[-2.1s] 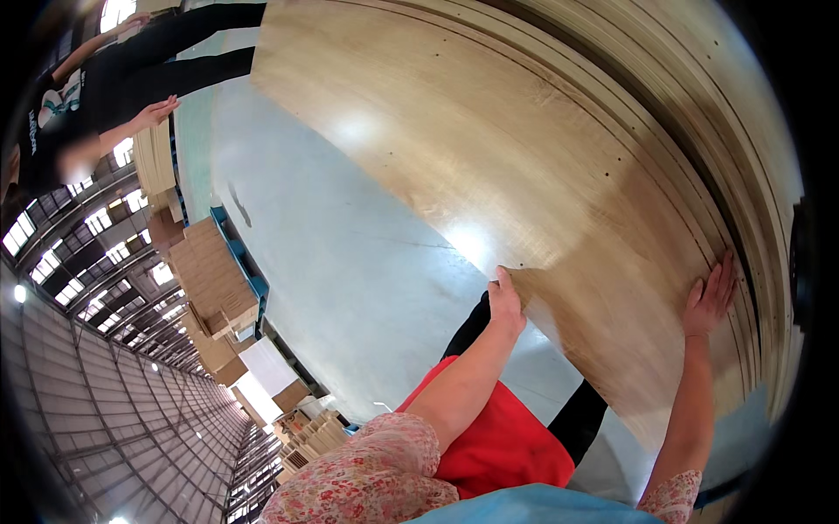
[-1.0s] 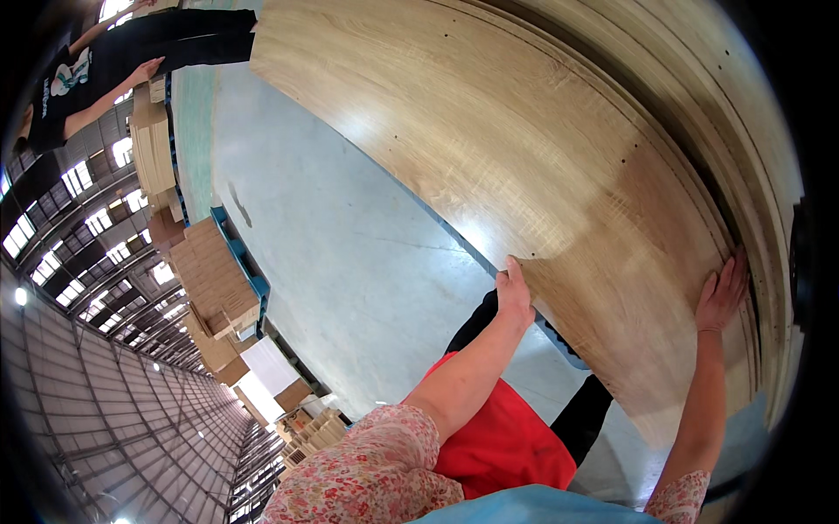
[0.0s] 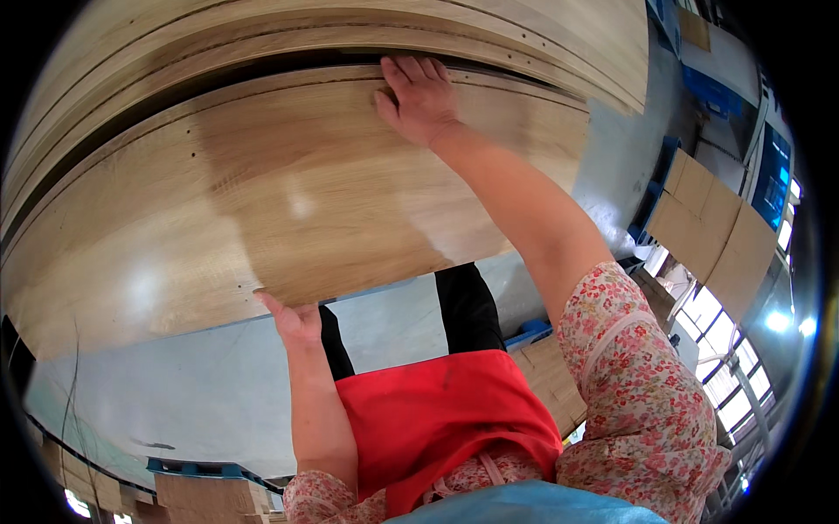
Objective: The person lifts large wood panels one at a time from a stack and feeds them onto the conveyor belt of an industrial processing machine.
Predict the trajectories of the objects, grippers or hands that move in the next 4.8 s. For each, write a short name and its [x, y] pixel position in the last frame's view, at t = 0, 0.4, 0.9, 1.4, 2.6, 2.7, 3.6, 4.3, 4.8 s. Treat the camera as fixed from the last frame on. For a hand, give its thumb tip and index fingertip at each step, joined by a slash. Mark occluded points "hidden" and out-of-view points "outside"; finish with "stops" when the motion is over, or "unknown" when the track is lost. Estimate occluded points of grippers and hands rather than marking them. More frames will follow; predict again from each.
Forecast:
long light-oak wood panel: [243, 196] [248, 192] [242, 200] [478, 230] stops
long light-oak wood panel: [164, 29] [164, 29] [164, 29] outside [282, 143] [324, 238] [247, 350] [269, 304] [295, 343]
left hand: [255, 294]/[273, 266] [252, 292]/[273, 266] [250, 291]/[261, 280] [324, 330]/[311, 322] [327, 295]/[332, 277] [317, 304]/[324, 289] [268, 412]/[272, 398] [298, 390]/[309, 377] [235, 390]/[247, 374]
right hand: [379, 95]/[384, 62] [380, 86]/[384, 59] [407, 132]/[400, 111] [606, 54]/[617, 44] [527, 288]/[555, 268] [545, 238]/[574, 209] [446, 347]/[441, 341] [295, 157]/[303, 144] [419, 311]/[403, 295]

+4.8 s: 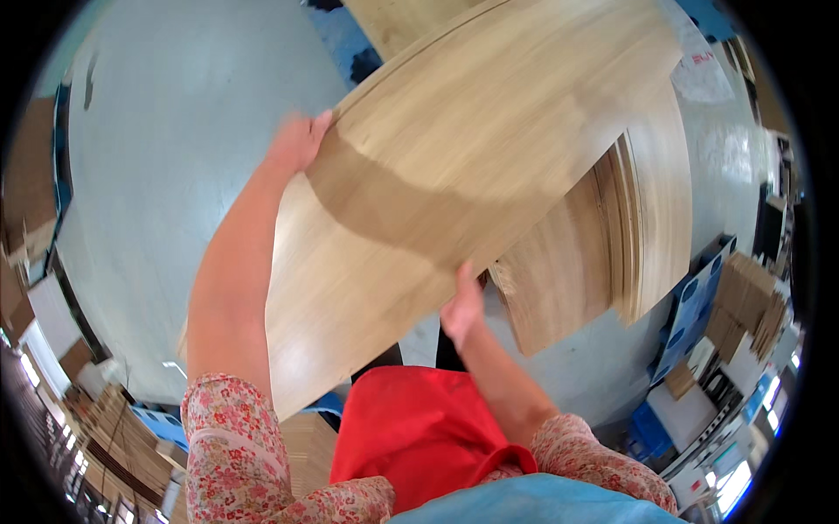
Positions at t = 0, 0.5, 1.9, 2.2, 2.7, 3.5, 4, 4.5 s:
long light-oak wood panel: [472, 157] [488, 214] [417, 351] [367, 298] [365, 262] [493, 381] [489, 426] [577, 397]
left hand: [329, 116]/[318, 135] [282, 213]/[274, 228] [170, 220]/[160, 243] [159, 207]/[153, 228] [73, 152]/[83, 186] outside/[224, 350] [647, 502]/[610, 491] [701, 443]/[694, 412]
right hand: [467, 264]/[455, 255] [586, 231]/[562, 230] [583, 402]/[564, 376] [589, 376]/[571, 349] [591, 384]/[581, 354] [533, 460]/[535, 436] [525, 480]/[533, 461] [539, 472]/[545, 453]

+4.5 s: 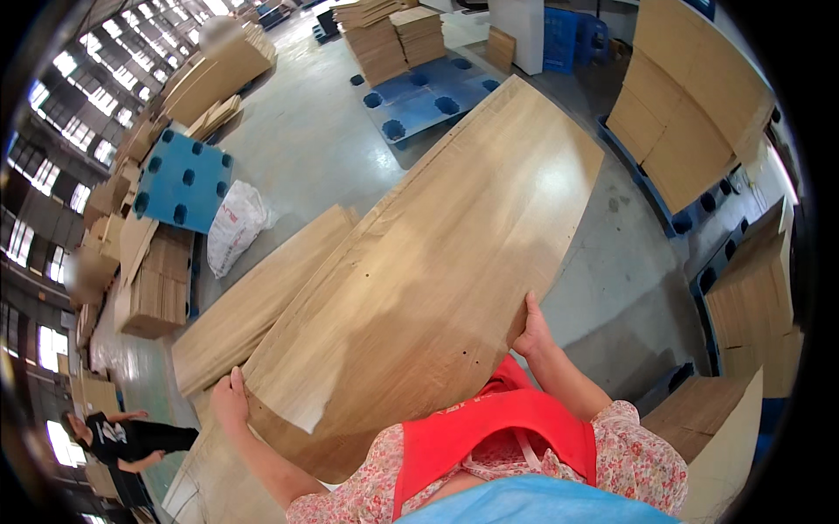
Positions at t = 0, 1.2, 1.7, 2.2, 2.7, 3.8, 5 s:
long light-oak wood panel: [387, 327] [469, 162] [486, 83] [477, 51] [501, 24] [501, 12] [481, 16]
left hand: [236, 369]/[238, 384] [356, 146]/[347, 179] [409, 56]/[400, 71] [424, 21]/[417, 31] outside/[447, 4] outside outside
right hand: [529, 290]/[508, 290] [574, 139]/[557, 144] [578, 93]/[563, 97] [575, 61]/[562, 65] [587, 55]/[576, 56] [587, 37]/[593, 33] [566, 4]/[570, 3]

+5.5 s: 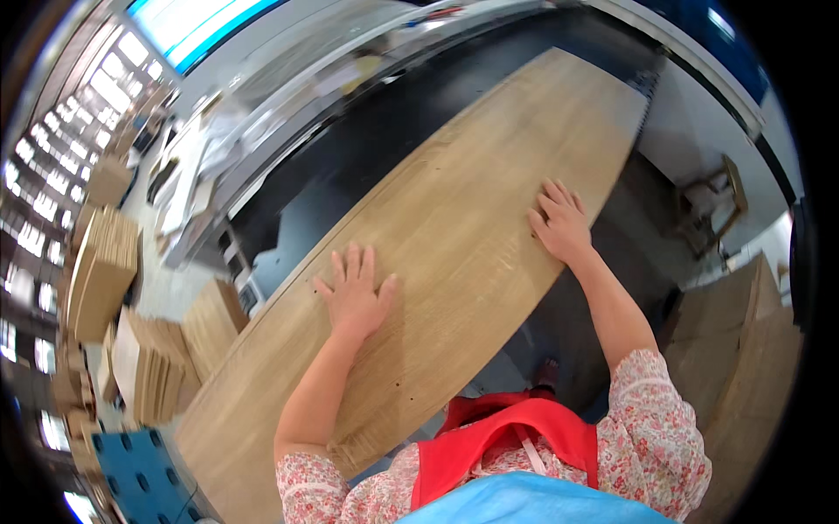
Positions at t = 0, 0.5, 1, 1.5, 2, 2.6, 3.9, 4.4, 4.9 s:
long light-oak wood panel: [413, 282] [584, 115] [588, 66] [594, 34] [616, 18] [594, 23] [574, 44] [565, 50] [616, 24]
left hand: [390, 280]/[366, 250] [471, 165]/[447, 145] [516, 90]/[498, 79] [532, 54]/[524, 52] [557, 57]/[545, 51] [562, 54]/[554, 51] [528, 67]/[517, 73] [527, 68]/[517, 76] [516, 72]/[504, 80]
right hand: [536, 215]/[542, 205] [574, 134]/[573, 126] [595, 82]/[595, 78] [595, 55]/[593, 52] [594, 47]/[592, 46] [584, 42]/[583, 43] unknown

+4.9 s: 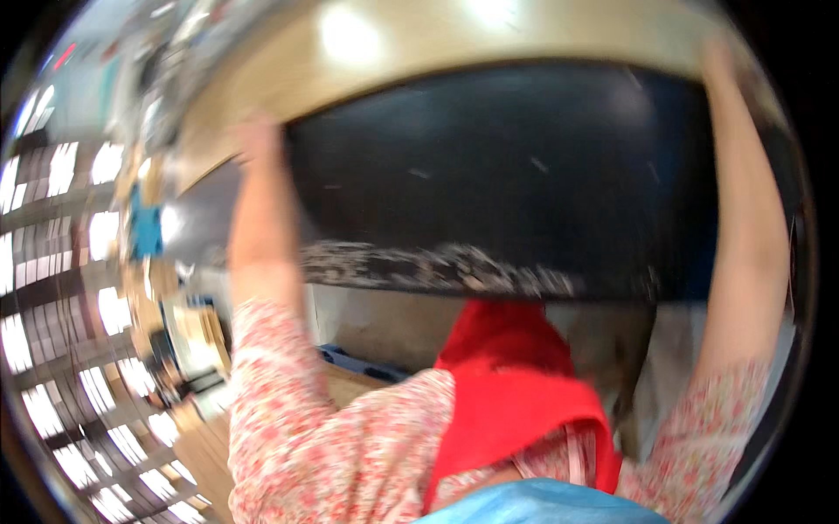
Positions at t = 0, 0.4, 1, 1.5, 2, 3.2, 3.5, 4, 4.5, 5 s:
long light-oak wood panel: [419, 29] [385, 48] [367, 53] [168, 239] outside stops
left hand: [266, 114]/[252, 123] [272, 120]/[253, 138] [272, 118]/[255, 135] [282, 107]/[260, 127] [288, 206]/[264, 196] [270, 212]/[264, 208] stops

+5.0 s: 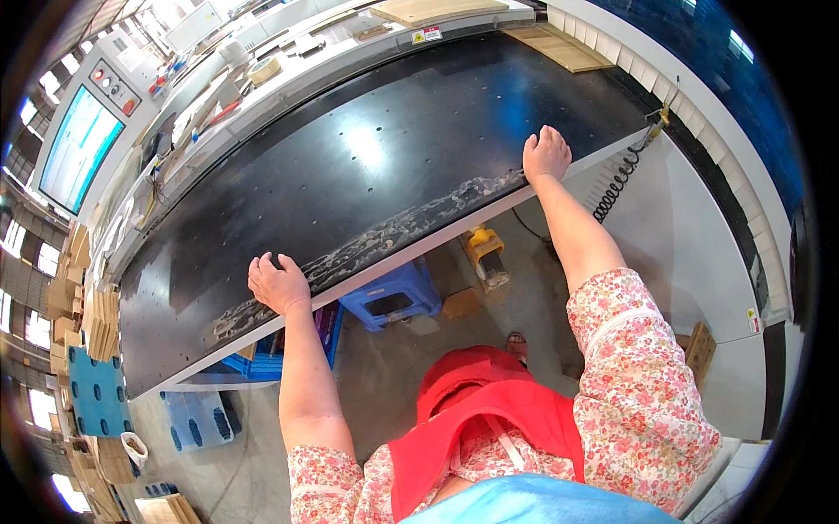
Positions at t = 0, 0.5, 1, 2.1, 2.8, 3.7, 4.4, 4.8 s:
right hand: [534, 136]/[544, 128] [534, 136]/[545, 127] [536, 136]/[546, 127] [540, 132]/[553, 121] [544, 130]/[556, 119] [546, 128]/[559, 117] [541, 126]/[549, 111] [494, 125]/[486, 108]

